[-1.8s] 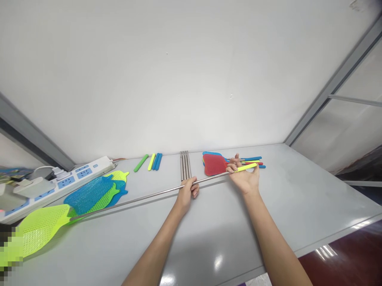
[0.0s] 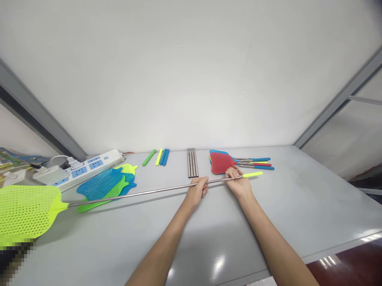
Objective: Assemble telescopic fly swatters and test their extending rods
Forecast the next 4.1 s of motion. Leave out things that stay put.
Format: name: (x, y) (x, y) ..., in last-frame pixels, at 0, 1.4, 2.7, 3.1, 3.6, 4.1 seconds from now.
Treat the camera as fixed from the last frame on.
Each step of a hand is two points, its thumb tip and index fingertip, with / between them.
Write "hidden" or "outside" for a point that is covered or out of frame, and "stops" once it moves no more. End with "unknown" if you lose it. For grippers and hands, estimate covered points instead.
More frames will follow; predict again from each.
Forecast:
lime-yellow telescopic fly swatter: (142, 193) (145, 194) (158, 190) (174, 180) (181, 180) (178, 180)
left hand: (208, 177)/(202, 191) (209, 179)/(203, 191) (207, 177)/(202, 192) (167, 173)/(173, 179) (141, 179)/(148, 181) (143, 179)/(151, 178)
right hand: (235, 169)/(240, 170) (236, 171)/(243, 171) (249, 168)/(255, 173) (258, 167)/(263, 173) (262, 169)/(268, 171) (261, 169)/(265, 169)

